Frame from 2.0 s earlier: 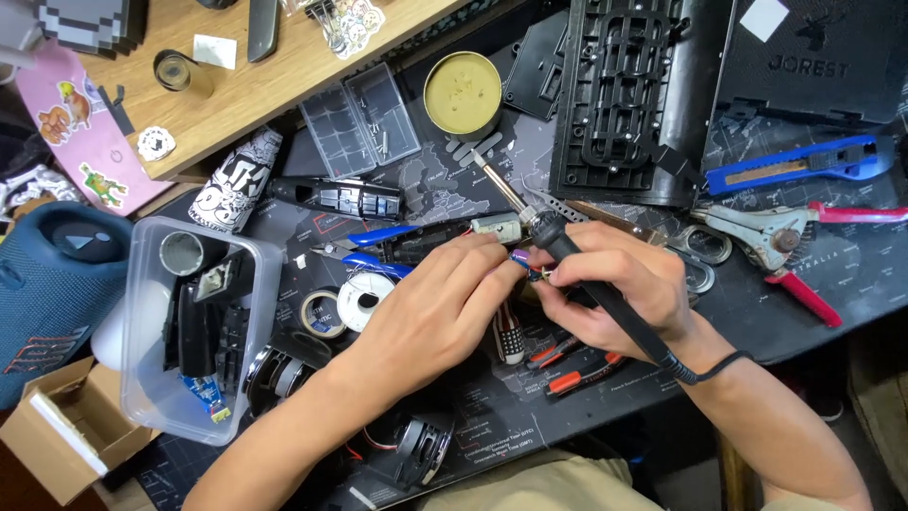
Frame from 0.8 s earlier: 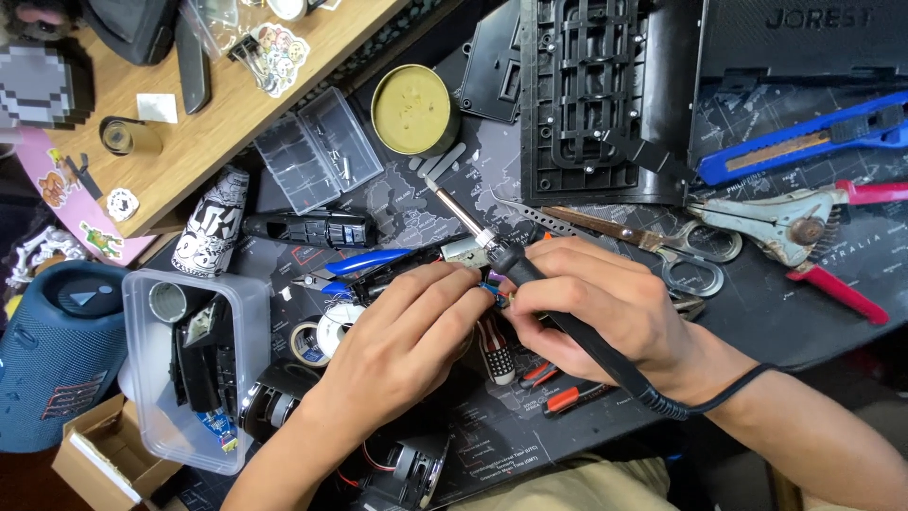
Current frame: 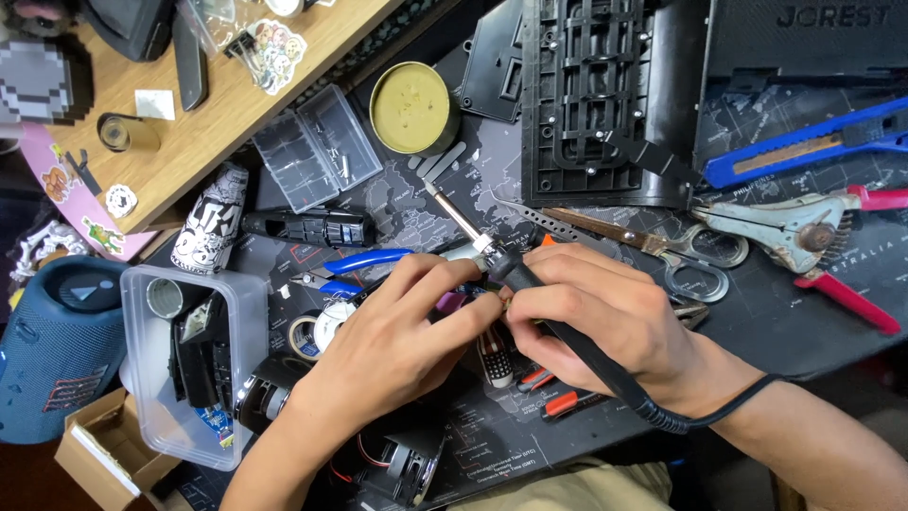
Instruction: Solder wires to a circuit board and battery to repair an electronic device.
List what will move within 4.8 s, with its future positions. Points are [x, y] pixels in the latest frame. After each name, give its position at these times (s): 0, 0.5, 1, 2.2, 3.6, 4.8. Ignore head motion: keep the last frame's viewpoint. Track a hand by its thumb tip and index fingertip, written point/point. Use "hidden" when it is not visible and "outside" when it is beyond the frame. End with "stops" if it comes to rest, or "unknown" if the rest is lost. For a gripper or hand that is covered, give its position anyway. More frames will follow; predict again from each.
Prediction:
black soldering iron: [536, 294] [536, 291] [542, 279] [637, 442] [801, 421] [731, 404]
circuit board assembly with motor and purple battery: [454, 281] [448, 283] [445, 281] [427, 280] [430, 280] [457, 278]
left hand: [469, 314]/[496, 299] [472, 311]/[489, 295] [463, 314]/[482, 303] [427, 311]/[444, 311] [455, 317]/[472, 307] [472, 307]/[489, 307]
right hand: [506, 306]/[515, 307] [501, 308]/[511, 302] [496, 313]/[516, 302] [646, 488]/[699, 477] outside/[804, 418] [812, 452]/[762, 429]

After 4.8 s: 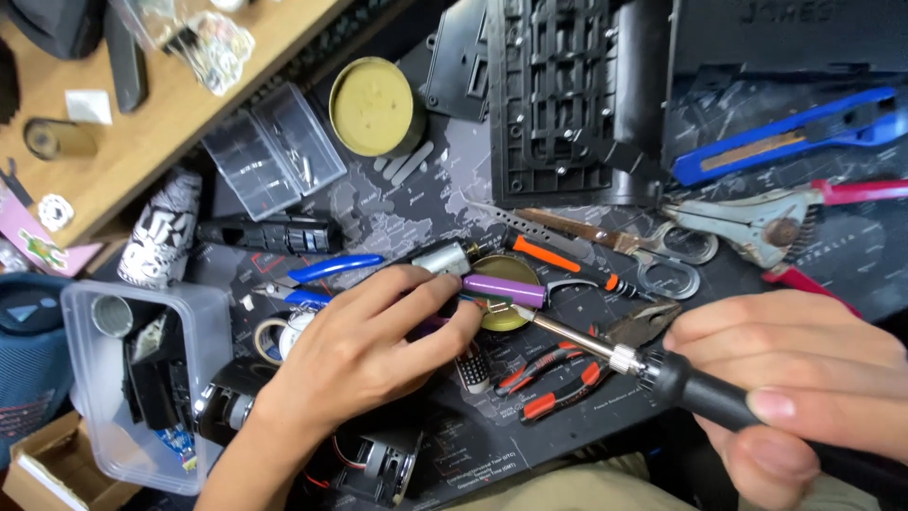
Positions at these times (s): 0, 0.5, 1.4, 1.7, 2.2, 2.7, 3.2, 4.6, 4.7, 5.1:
black soldering iron: [709, 397] [725, 393] [712, 390] [689, 393] [688, 391] [652, 385] [630, 388] [624, 388] [635, 387] [626, 387]
left hand: [450, 310]/[468, 310] [438, 304]/[456, 308] [446, 309]/[461, 307] [451, 310]/[463, 301] [436, 297]/[458, 286] [426, 287]/[447, 280] [421, 283]/[451, 285] [428, 286]/[451, 298] stops
right hand: [789, 444]/[739, 420] [753, 420]/[719, 383] [817, 459]/[748, 411] [763, 431]/[703, 400] [765, 434]/[700, 398] [693, 419]/[699, 379] [638, 401]/[663, 378] [629, 409]/[658, 381] [649, 400]/[666, 383] [635, 409]/[662, 378]

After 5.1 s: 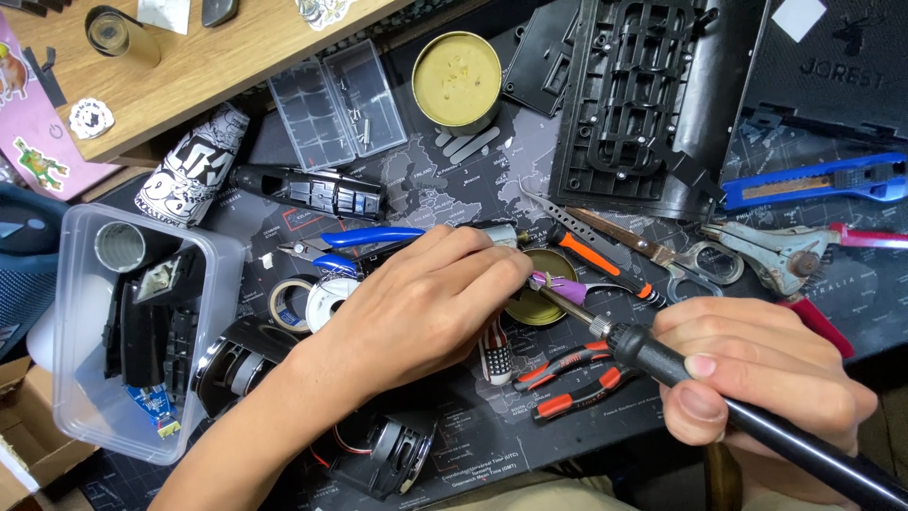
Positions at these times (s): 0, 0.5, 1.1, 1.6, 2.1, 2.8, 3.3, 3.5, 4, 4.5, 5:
black soldering iron: [681, 373] [678, 371] [832, 360] [824, 363] [811, 338] [742, 275] [714, 258] [713, 259] [721, 266] [729, 256] [715, 246]
circuit board assembly with motor and purple battery: [490, 254] [490, 251] [504, 249] [515, 253] [517, 264] [502, 264] [483, 274] [487, 269] [498, 266] [496, 255] [494, 245]
left hand: [495, 263]/[513, 276] [499, 267]/[516, 270] [504, 269]/[525, 263] [515, 282]/[523, 253] [532, 299]/[533, 263] [527, 297]/[526, 265] [448, 306]/[456, 248] [449, 281]/[493, 255] [468, 267]/[474, 259] [476, 264]/[478, 245] [473, 264]/[490, 239]
right hand: [690, 392]/[715, 367] [679, 383]/[697, 361] outside/[802, 385] [898, 496]/[790, 380] [889, 475]/[780, 354] [720, 312]/[724, 285] [686, 277]/[693, 261] [685, 279]/[692, 259] [695, 282]/[691, 262] [698, 277]/[705, 250] [664, 257]/[654, 240]

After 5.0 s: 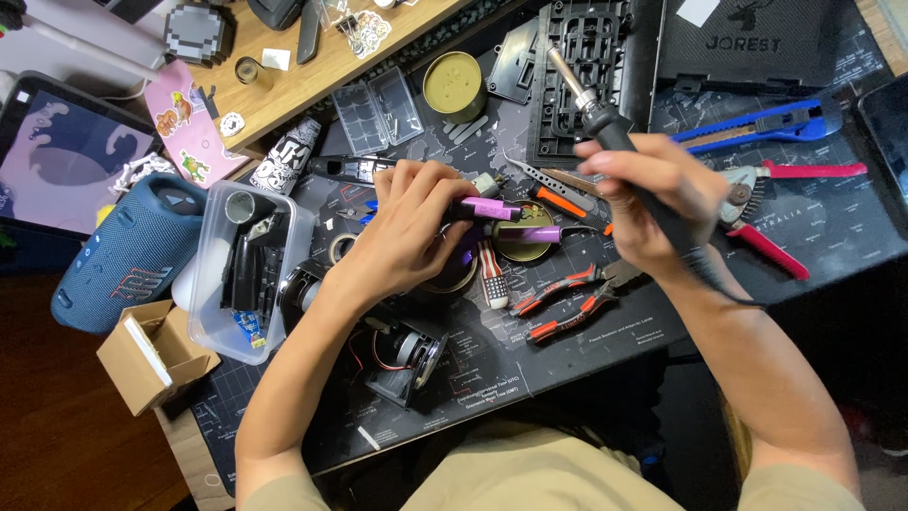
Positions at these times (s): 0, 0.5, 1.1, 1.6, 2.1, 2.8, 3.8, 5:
black soldering iron: [633, 165] [542, 174] [510, 181] [509, 169] [521, 183] [563, 165] [563, 154] [494, 186]
circuit board assembly with motor and purple battery: [477, 206] [479, 204] [453, 204] [451, 209] [465, 221] [488, 191] [478, 190] [446, 219]
left hand: [462, 225]/[471, 198] [463, 224]/[473, 194] [454, 222]/[455, 189] [464, 222]/[462, 192] [456, 233]/[472, 202] [477, 205]/[475, 179] [452, 193]/[461, 190] [443, 237]/[434, 215]
right hand: [591, 178]/[585, 169] [504, 215]/[519, 209] [471, 217]/[490, 211] [497, 205]/[498, 198] [487, 229]/[504, 216] [514, 218]/[560, 190] [511, 222]/[566, 186] [486, 212]/[485, 209]

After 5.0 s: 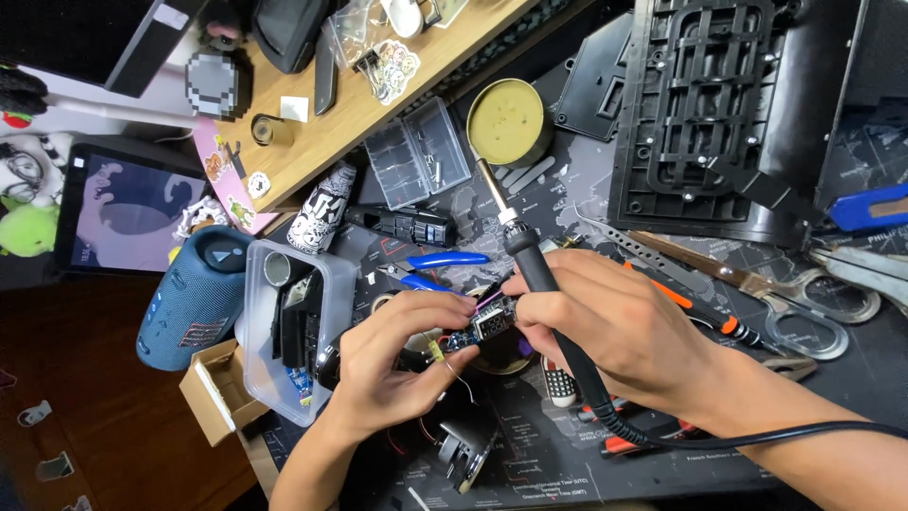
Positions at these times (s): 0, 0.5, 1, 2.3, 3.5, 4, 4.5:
black soldering iron: [542, 284] [540, 293] [538, 292] [550, 294] [559, 272] [552, 257] [660, 283]
circuit board assembly with motor and purple battery: [480, 326] [481, 328] [491, 322] [485, 316] [488, 314] [491, 302] [494, 296]
left hand: [476, 345]/[464, 322] [486, 341]/[485, 306] [488, 329]/[494, 299] [494, 329]/[481, 300] [480, 321]/[485, 299] [486, 314]/[484, 286] [473, 320]/[473, 297]
right hand: [531, 316]/[527, 319] [528, 325]/[522, 324] [525, 328]/[518, 320] [546, 335]/[533, 324] [527, 315]/[543, 319] [521, 303]/[538, 305] [683, 396]/[625, 306]

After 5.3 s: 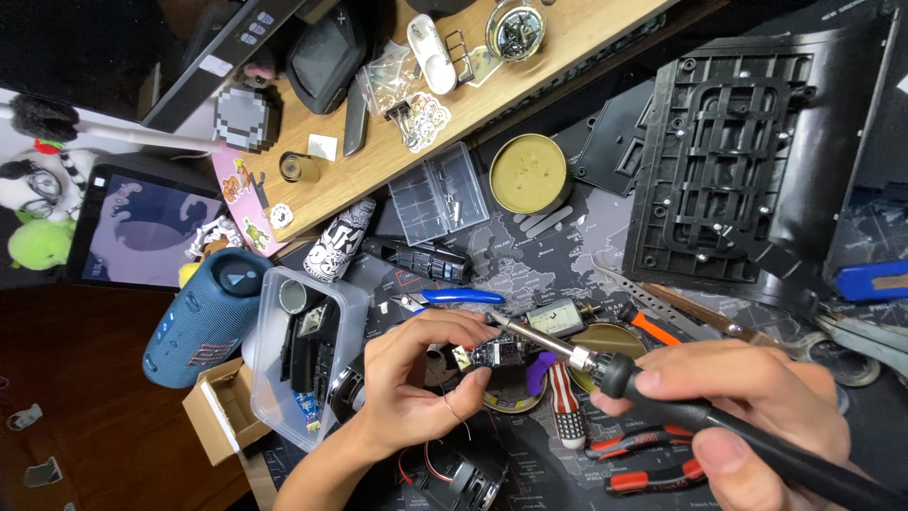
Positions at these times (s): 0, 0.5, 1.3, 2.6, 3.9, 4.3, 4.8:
black soldering iron: [660, 400] [648, 416] [689, 431] [703, 419] [727, 387] outside hidden
circuit board assembly with motor and purple battery: [508, 346] [511, 347] [531, 355] [532, 354] [536, 349] [561, 340] [594, 316]
left hand: [488, 367]/[474, 346] [491, 373]/[476, 351] [525, 381]/[506, 356] [525, 377]/[509, 354] [527, 367]/[512, 349] [550, 354]/[535, 332] [591, 329]/[587, 304]
right hand: [704, 412]/[643, 381] [646, 414]/[656, 430] [689, 421]/[698, 421] [698, 408]/[711, 405] [714, 365]/[747, 379] outside unknown

